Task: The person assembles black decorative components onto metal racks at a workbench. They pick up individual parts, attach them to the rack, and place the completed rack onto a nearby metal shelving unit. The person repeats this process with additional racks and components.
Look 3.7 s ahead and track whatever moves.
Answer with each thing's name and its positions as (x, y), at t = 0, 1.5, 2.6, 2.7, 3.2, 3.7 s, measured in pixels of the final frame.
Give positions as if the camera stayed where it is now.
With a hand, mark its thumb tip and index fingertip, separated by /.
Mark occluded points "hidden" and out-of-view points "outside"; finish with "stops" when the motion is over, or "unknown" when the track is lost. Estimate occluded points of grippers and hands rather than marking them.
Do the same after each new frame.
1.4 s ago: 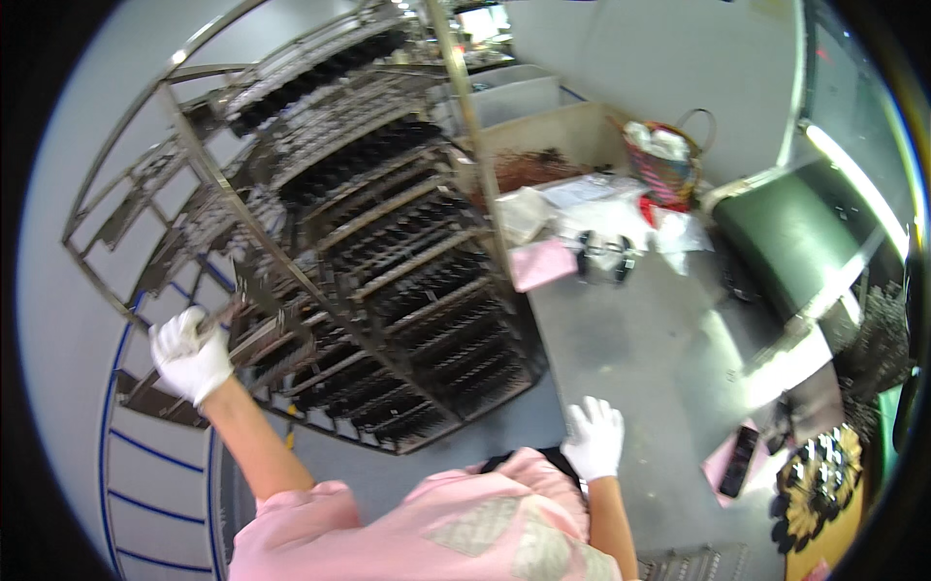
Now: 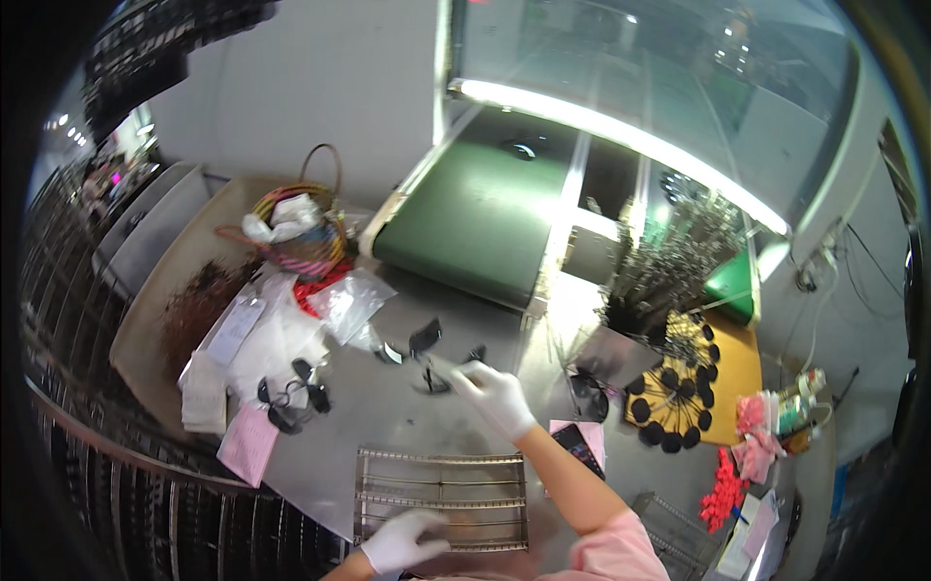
black four-lens cluster: (429, 356) (388, 449) (364, 459) (371, 488) (404, 460) (379, 455)
black four-lens cluster: (279, 407) (307, 465) (355, 484) (373, 472) (389, 453) (382, 451)
left hand: (446, 542)/(443, 522) (310, 486)/(324, 494) (341, 490)/(348, 497) (350, 488)/(358, 496) (276, 398)/(241, 363) (284, 387)/(287, 386)
right hand: (457, 382)/(458, 378) (389, 449)/(391, 449) (373, 458)/(374, 446) (369, 482)/(357, 461) (413, 456)/(411, 436) (393, 435)/(409, 430)

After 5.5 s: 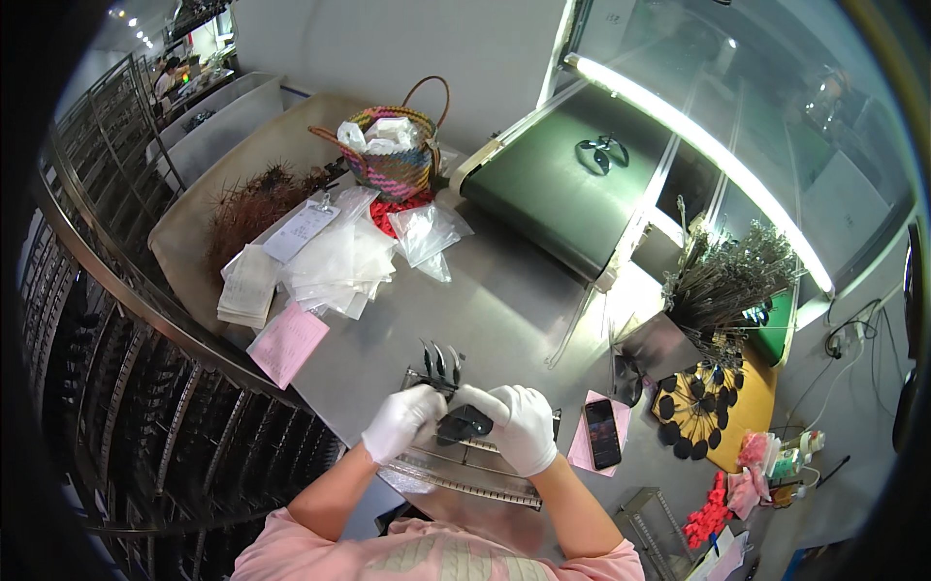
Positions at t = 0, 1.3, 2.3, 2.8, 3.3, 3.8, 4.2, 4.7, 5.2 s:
spoked wheel of black lenses: (728, 221) (728, 221) (732, 302) (752, 278) (763, 256) (764, 255) (768, 255) (830, 324) (770, 524)
left hand: (429, 403)/(427, 419) (477, 407)/(491, 364) (609, 532)/(608, 529) (612, 529)/(609, 527) (614, 528)/(610, 527) (615, 529)/(610, 527) (614, 530)/(608, 529) (609, 548)/(603, 546) (624, 541)/(644, 523)
right hand: (483, 406)/(475, 386) (589, 432)/(580, 422) (714, 321)/(712, 326) (748, 304)/(749, 297) (763, 278)/(761, 271) (765, 272)/(762, 271) (769, 275)/(768, 271) (820, 338)/(818, 335) (696, 546)/(705, 534)

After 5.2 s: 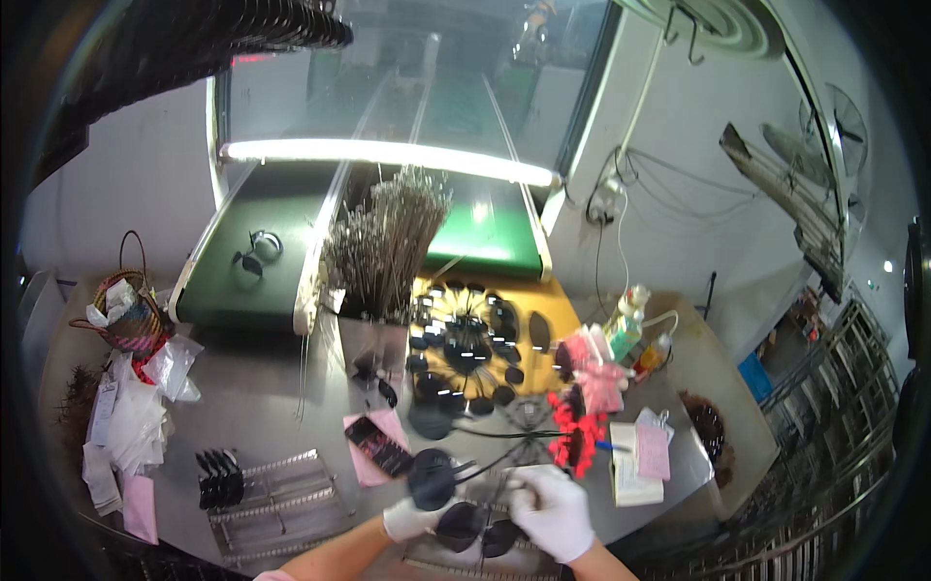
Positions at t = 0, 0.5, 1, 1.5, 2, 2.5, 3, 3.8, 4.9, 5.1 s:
spoked wheel of black lenses: (521, 433) (454, 549) (391, 473) (208, 472) (235, 466) (316, 434) (304, 542) outside (268, 559) outside
spoked wheel of black lenses: (465, 320) (465, 320) (465, 320) (465, 319) (492, 320) (482, 422) (372, 492) (352, 523) (404, 460) (423, 513)
left hand: (465, 520)/(476, 493) (428, 544)/(426, 471) (381, 495)/(384, 453) (215, 477)/(208, 439) (246, 486)/(207, 421) (324, 429)/(343, 374) (334, 469)/(351, 402) (314, 568)/(384, 499) (394, 495)/(412, 494) (402, 543)/(398, 544)
right hand: (516, 487)/(510, 473) (419, 538)/(434, 485) (406, 471)/(400, 457) (481, 330)/(483, 335) (510, 342)/(516, 344) (498, 483)/(522, 435) (395, 537)/(395, 492) (451, 550)/(434, 527) (432, 519)/(411, 525) (382, 558)/(373, 544)

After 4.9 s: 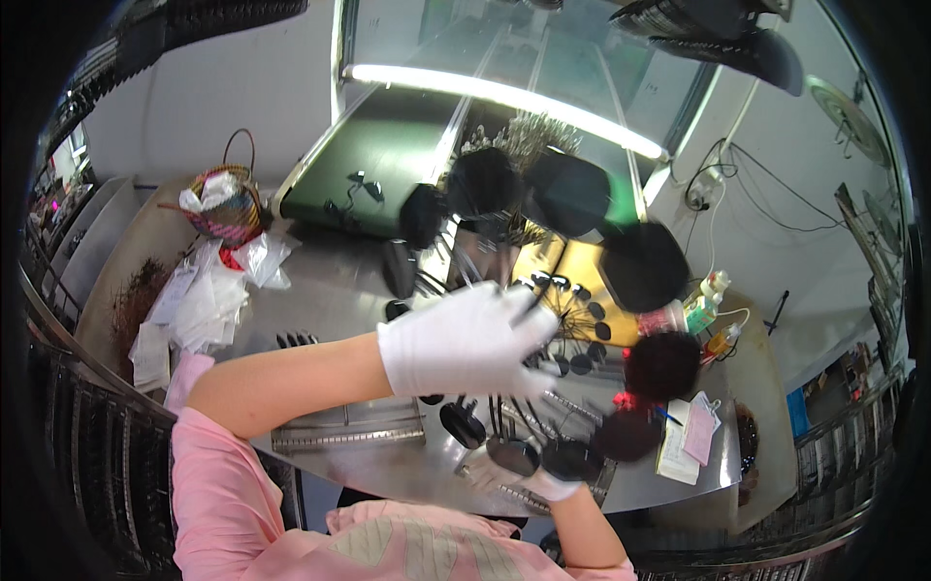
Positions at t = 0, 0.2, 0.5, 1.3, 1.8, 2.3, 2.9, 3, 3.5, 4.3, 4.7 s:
spoked wheel of black lenses: (502, 327) (498, 386) (461, 347) (435, 328) (478, 340) (479, 366) (438, 348) (405, 328) (487, 374) (498, 396) (481, 363)
spoked wheel of black lenses: (538, 334) (528, 398) (484, 354) (453, 341) (495, 360) (496, 383) (453, 351) (423, 335) (507, 380) (522, 398) (496, 361)
stack of black lenses: hidden (451, 479) (445, 467) (432, 438) (428, 456) (429, 431) (430, 402) (430, 397) (492, 445) (466, 482) (483, 451)
left hand: (510, 375)/(528, 375) (491, 435)/(488, 433) (475, 387)/(488, 357) (447, 377)/(465, 325) (479, 407)/(487, 350) (488, 416)/(492, 358) (455, 387)/(450, 336) (431, 361)/(429, 315) (443, 384)/(479, 351) (520, 410)/(555, 416) (475, 385)/(546, 361)
right hand: (511, 427)/(488, 430) (454, 456)/(447, 442) (443, 469)/(432, 454) (408, 445)/(411, 421) (413, 439)/(397, 418) (444, 401)/(431, 378) (424, 391)/(418, 370) (427, 393)/(432, 362) (477, 419)/(459, 425) (474, 464)/(430, 455) (459, 463)/(465, 433)

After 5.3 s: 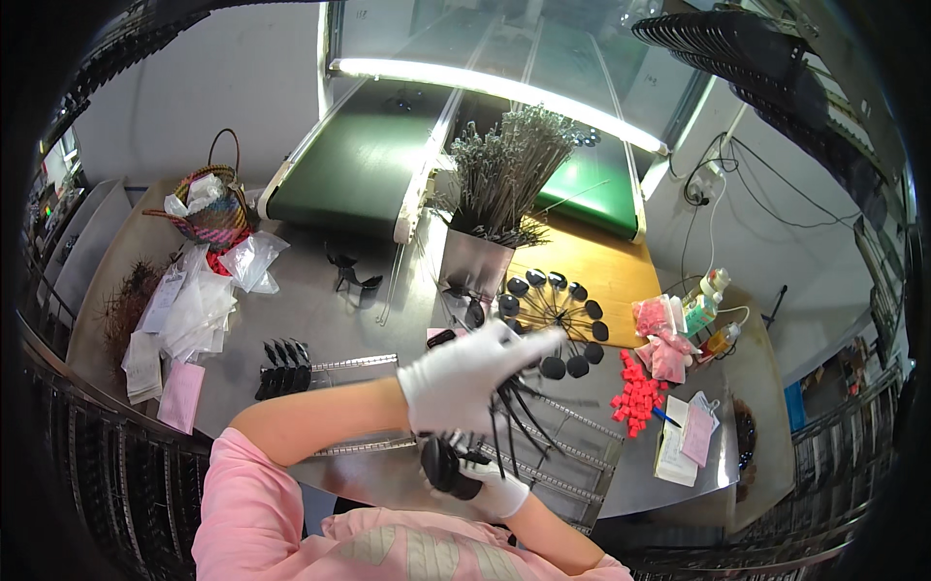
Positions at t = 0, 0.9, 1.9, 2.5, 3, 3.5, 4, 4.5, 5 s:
spoked wheel of black lenses: (492, 378) (432, 336) hidden hidden hidden hidden hidden hidden hidden
spoked wheel of black lenses: (502, 385) (439, 344) hidden hidden hidden hidden hidden hidden hidden
stack of black lenses: (454, 475) (498, 461) (490, 464) (541, 381) (545, 399) (527, 400) (524, 400) (525, 401) (548, 415)
stack of black lenses: hidden hidden hidden (483, 446) (516, 473) (508, 481) stops
left hand: (504, 411)/(558, 341) (424, 349)/(439, 314) (473, 484)/(487, 476) (499, 458)/(512, 480) (504, 468)/(516, 457) (494, 476)/(504, 468) stops
right hand: (454, 459)/(431, 440) (482, 474)/(501, 433) (492, 492)/(508, 432) (532, 389)/(545, 369) (540, 424)/(551, 395) (524, 415)/(527, 391) (521, 419)/(523, 395) (519, 424)/(520, 398) (553, 444)/(572, 405)

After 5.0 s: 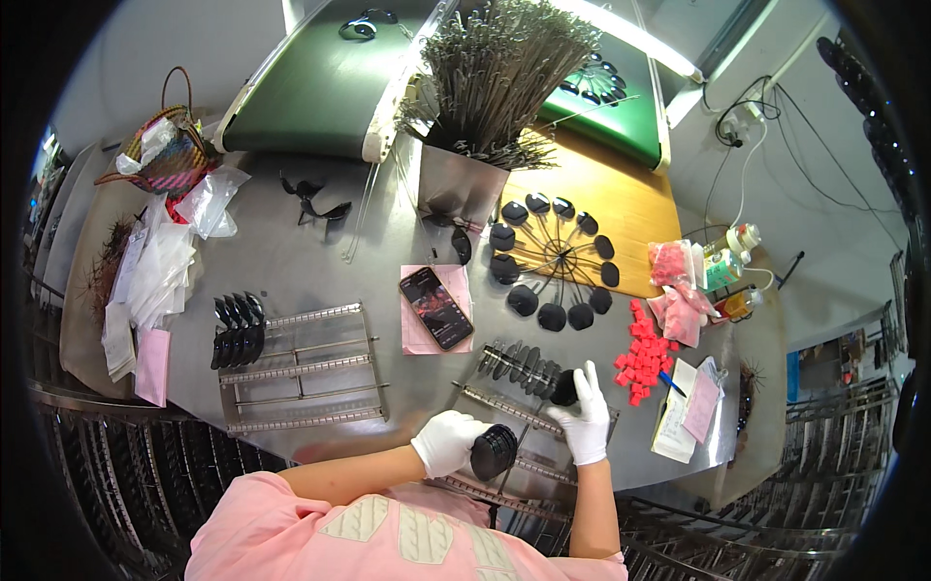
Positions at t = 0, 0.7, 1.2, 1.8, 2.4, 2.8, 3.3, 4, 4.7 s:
metal slotted rack: (527, 436) (527, 436) (527, 436) (527, 436) (527, 436) (527, 436) (527, 436) (525, 433) (542, 459)
black four-lens cluster: (313, 202) (313, 202) (309, 205) (226, 215) (196, 265) stops
stack of black lenses: (541, 378) (563, 387) (545, 377) (571, 391) (572, 388) (568, 383) (569, 383) (564, 384) (581, 405)
stack of black lenses: (493, 452) (601, 406) (573, 393) (599, 407) (599, 403) (601, 401) (602, 404) (608, 406) (618, 424)
thin hooked metal rod: hidden hidden hidden hidden hidden (399, 132) (406, 91) (417, 311) (451, 304)
left hand: (478, 447)/(486, 437) (473, 377)/(476, 361) (313, 226)/(280, 193) (233, 205)/(223, 197) (241, 227)/(237, 209) (422, 108)/(412, 88) (385, 72)/(383, 68) (341, 231)/(348, 227) (444, 277)/(447, 282)
right hand: (544, 411)/(570, 370) (585, 418)/(609, 391) (559, 412)/(568, 386) (598, 435)/(618, 401) (596, 433)/(617, 399) (602, 435)/(629, 397) (592, 430)/(624, 385) (507, 514)/(522, 504) (529, 544)/(550, 542)

